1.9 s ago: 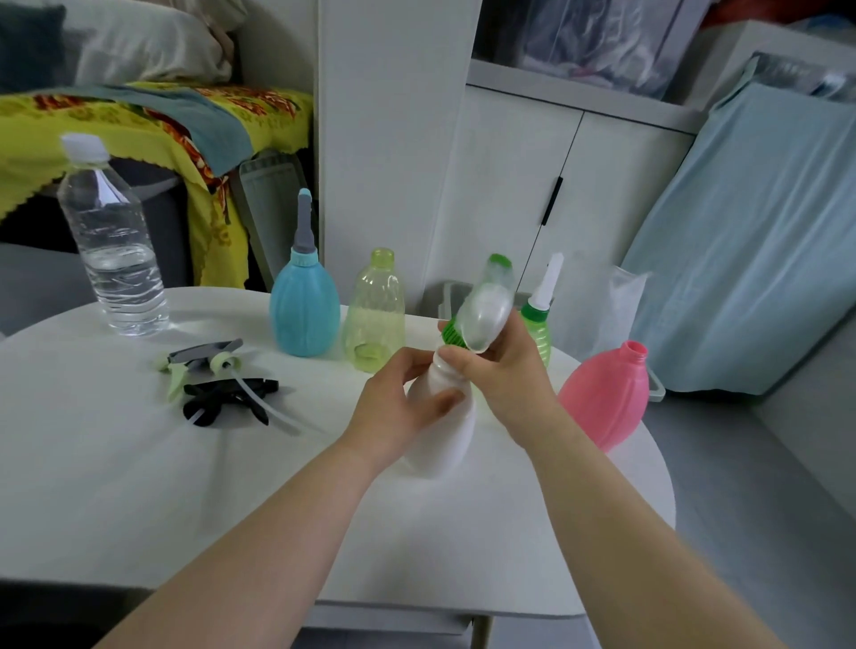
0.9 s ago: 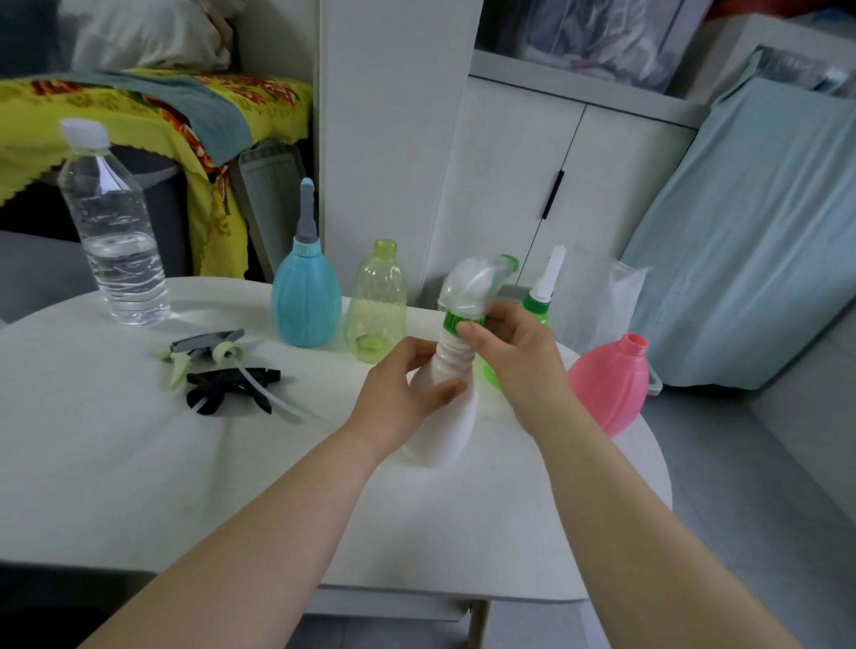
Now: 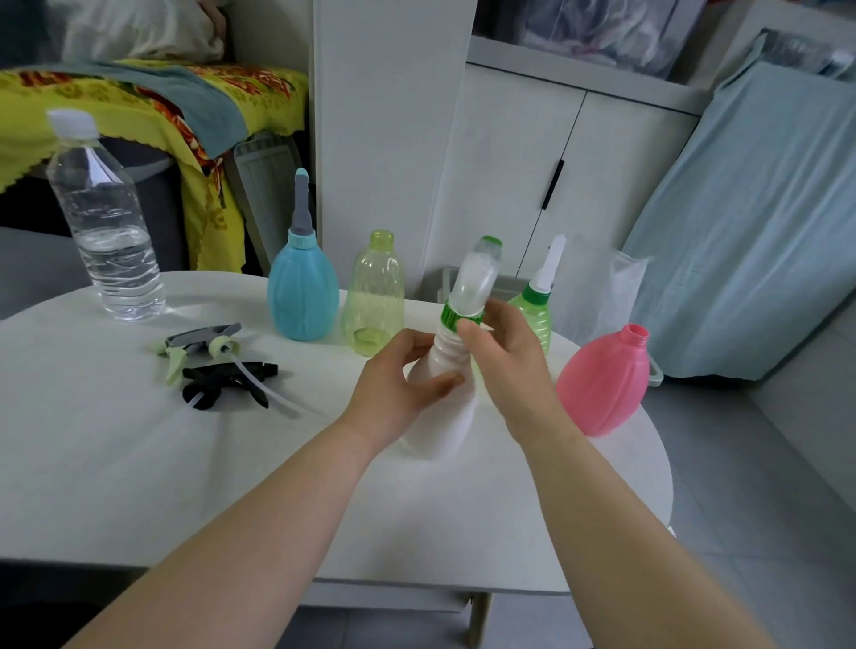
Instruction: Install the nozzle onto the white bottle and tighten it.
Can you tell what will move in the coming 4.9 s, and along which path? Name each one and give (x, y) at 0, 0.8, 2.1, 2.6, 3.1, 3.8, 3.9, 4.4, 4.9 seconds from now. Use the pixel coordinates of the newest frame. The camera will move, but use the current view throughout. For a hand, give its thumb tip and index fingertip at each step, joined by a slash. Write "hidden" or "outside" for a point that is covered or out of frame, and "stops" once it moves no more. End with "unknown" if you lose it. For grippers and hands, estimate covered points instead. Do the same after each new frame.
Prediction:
left hand: (464, 370)/(445, 345) (463, 368)/(444, 344) (464, 373)/(445, 349) (466, 373)/(445, 349) (461, 375)/(445, 347) (465, 374)/(445, 350) (463, 375)/(445, 351) (458, 396)/(445, 346) (459, 421)/(430, 354)
right hand: (454, 319)/(460, 295) (458, 314)/(469, 301) (448, 322)/(447, 307) (439, 319)/(454, 300) (461, 315)/(453, 300) (440, 319)/(470, 304) (438, 321)/(467, 298) (445, 330)/(454, 307) (425, 325)/(433, 309)

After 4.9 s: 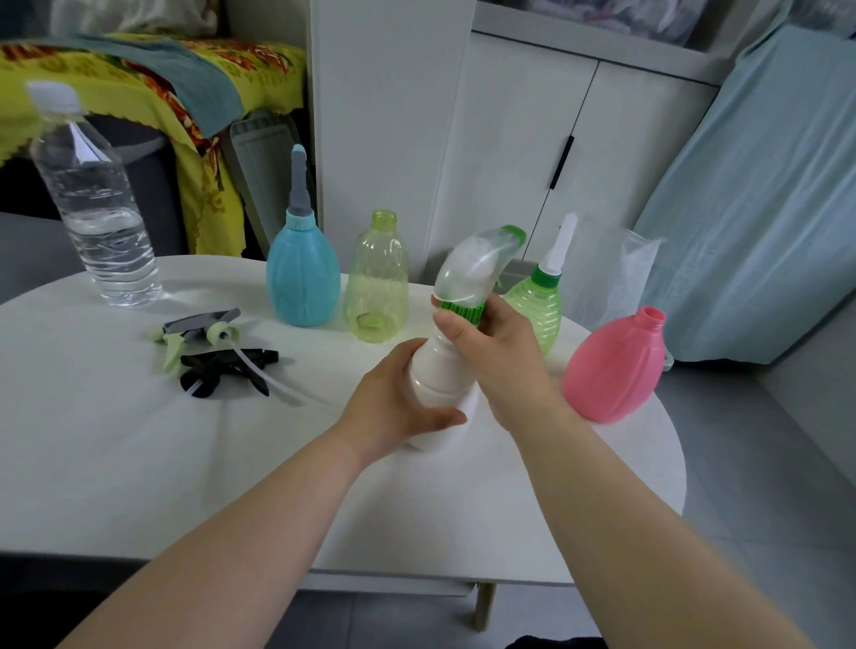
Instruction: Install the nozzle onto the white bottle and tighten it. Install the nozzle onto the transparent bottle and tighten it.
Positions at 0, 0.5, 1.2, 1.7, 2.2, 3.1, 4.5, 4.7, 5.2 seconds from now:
white plastic bottle: (444, 384) (445, 382) (461, 314) (449, 305) (449, 308) (456, 294) stops
translucent spray nozzle with green collar: (473, 269) (475, 267) (512, 210) (488, 204) (477, 206) stops
gray and light green spray nozzle: (197, 329) (197, 329) (197, 329) (197, 329) (197, 329) (197, 329) (293, 270) (415, 276) (531, 325)
left hand: (466, 409)/(436, 339) (465, 410)/(435, 340) (380, 474)/(385, 430) (383, 504)/(382, 458) (388, 452)/(392, 410) (135, 362)/(154, 341) (82, 384)/(96, 365) (127, 366)/(143, 348) (380, 260)/(343, 216)
right hand: (430, 310)/(439, 292) (435, 305)/(447, 299) (472, 257)/(484, 237) (458, 246)/(471, 233) (446, 267)/(465, 242) (309, 315)/(317, 298) (296, 282)/(291, 276) (418, 298)/(408, 286) (529, 339)/(521, 326)

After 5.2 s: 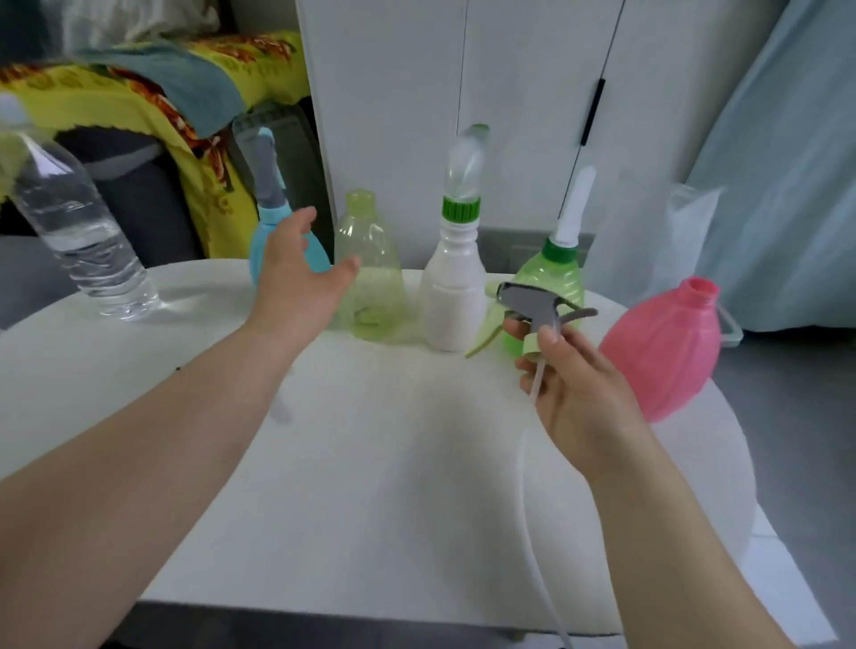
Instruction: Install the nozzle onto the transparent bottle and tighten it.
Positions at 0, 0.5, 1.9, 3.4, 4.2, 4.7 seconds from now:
transparent yellow-green bottle: (369, 273) (374, 275) (331, 411) (331, 400) (341, 396) (338, 402)
gray and light green spray nozzle: (535, 312) (563, 318) (680, 20) (331, 257) (326, 251) (316, 254)
left hand: (355, 249)/(311, 201) (400, 252)/(335, 204) (357, 415)/(325, 324) (368, 406)/(310, 332) (366, 408)/(339, 316) (372, 407)/(338, 317)
right hand: (533, 330)/(522, 315) (568, 336)/(546, 322) (621, 67)/(626, 66) (285, 319)/(315, 290) (292, 321)/(303, 288) (287, 326)/(298, 294)

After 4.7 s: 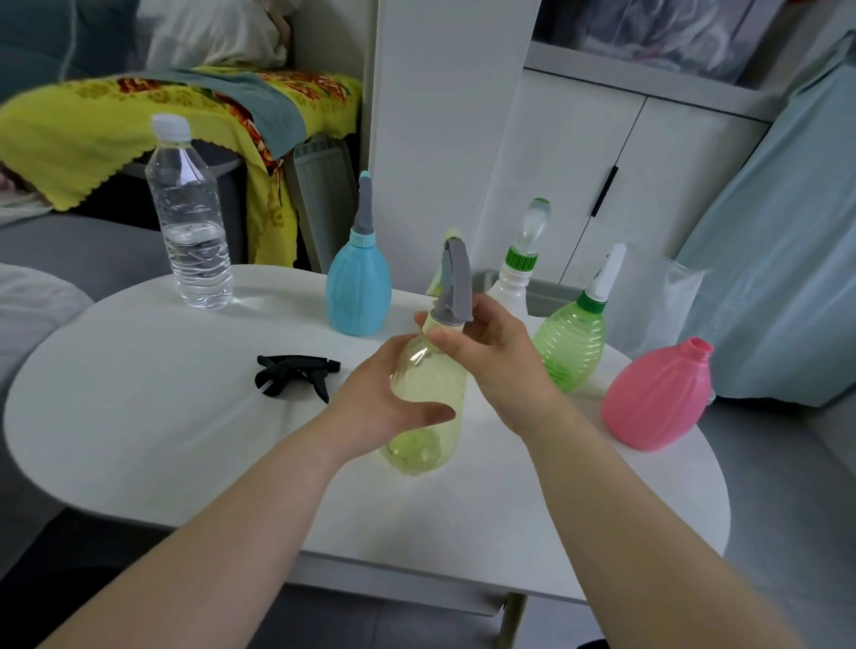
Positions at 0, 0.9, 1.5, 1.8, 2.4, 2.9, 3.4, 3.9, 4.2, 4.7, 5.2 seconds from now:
transparent yellow-green bottle: (425, 397) (442, 396) stops
gray and light green spray nozzle: (452, 284) (461, 279) (474, 272) (452, 270) (464, 277) (468, 277) (474, 281) stops
left hand: (455, 404)/(429, 331) (473, 413)/(424, 337) (471, 414)/(428, 340) (470, 415)/(426, 341) (458, 413)/(439, 340) (471, 404)/(439, 341) stops
right hand: (417, 331)/(432, 310) (432, 326)/(443, 308) (446, 329)/(453, 293) (441, 323)/(447, 296) (440, 331)/(472, 315) (437, 326)/(478, 316) (456, 324)/(470, 314) (457, 327)/(455, 307) (439, 322)/(470, 306) (446, 326)/(460, 301) (441, 327)/(448, 301)

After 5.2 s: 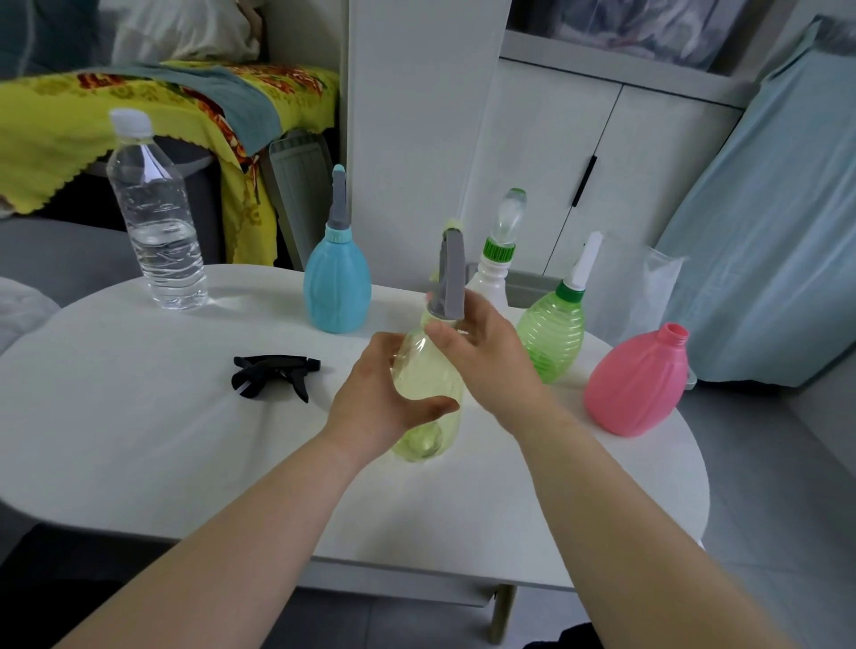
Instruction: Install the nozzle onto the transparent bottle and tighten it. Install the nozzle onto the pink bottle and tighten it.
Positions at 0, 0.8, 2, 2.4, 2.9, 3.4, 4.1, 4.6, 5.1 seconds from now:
transparent yellow-green bottle: (428, 388) (427, 387) (428, 394) (446, 387) (405, 300) (405, 298) (411, 292) stops
gray and light green spray nozzle: (449, 274) (450, 276) (467, 281) (476, 266) (424, 195) stops
left hand: (457, 398)/(410, 337) (457, 401)/(410, 340) (466, 440)/(427, 365) (398, 415)/(392, 382) (361, 467)/(360, 428) (371, 460)/(366, 421) (233, 392)/(261, 379) (180, 414)/(187, 382) (202, 410)/(195, 369)
right hand: (416, 320)/(422, 294) (419, 319)/(433, 294) (424, 311)/(443, 324) (437, 309)/(454, 297) (396, 231)/(413, 221) (395, 231)/(418, 229) (296, 306)/(284, 295) (248, 385)/(261, 377) (254, 401)/(259, 396)

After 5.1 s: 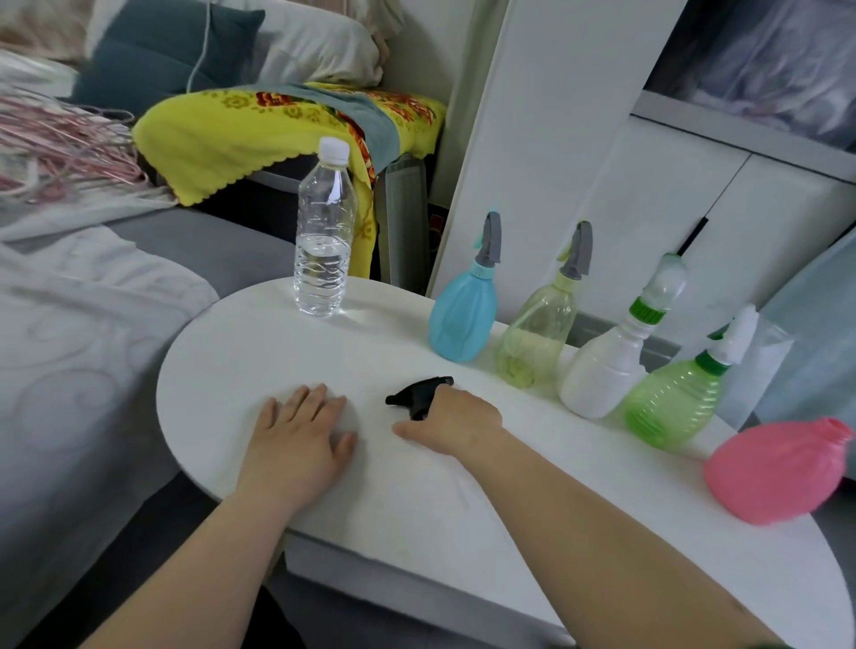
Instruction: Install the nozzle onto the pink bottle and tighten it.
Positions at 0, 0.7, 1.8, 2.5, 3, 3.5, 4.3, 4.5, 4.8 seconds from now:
pink plastic bottle: (776, 470) (776, 470) (778, 478) (592, 472) (584, 467) (581, 469) (575, 465) stops
black spray nozzle: (420, 395) (702, 432) outside outside (788, 292) (632, 370) (637, 380) stops
left hand: (352, 421)/(344, 379) (485, 444)/(490, 421) outside (644, 434)/(662, 410) (632, 481)/(608, 417) (633, 480)/(594, 402) (624, 484)/(587, 402) (621, 494)/(585, 405) (612, 496)/(584, 403)
right hand: (400, 421)/(399, 415) (687, 460)/(683, 450) outside outside (740, 341)/(767, 322) (609, 416)/(621, 390) (608, 412)/(636, 401) (601, 412)/(623, 405) (601, 413)/(619, 399)

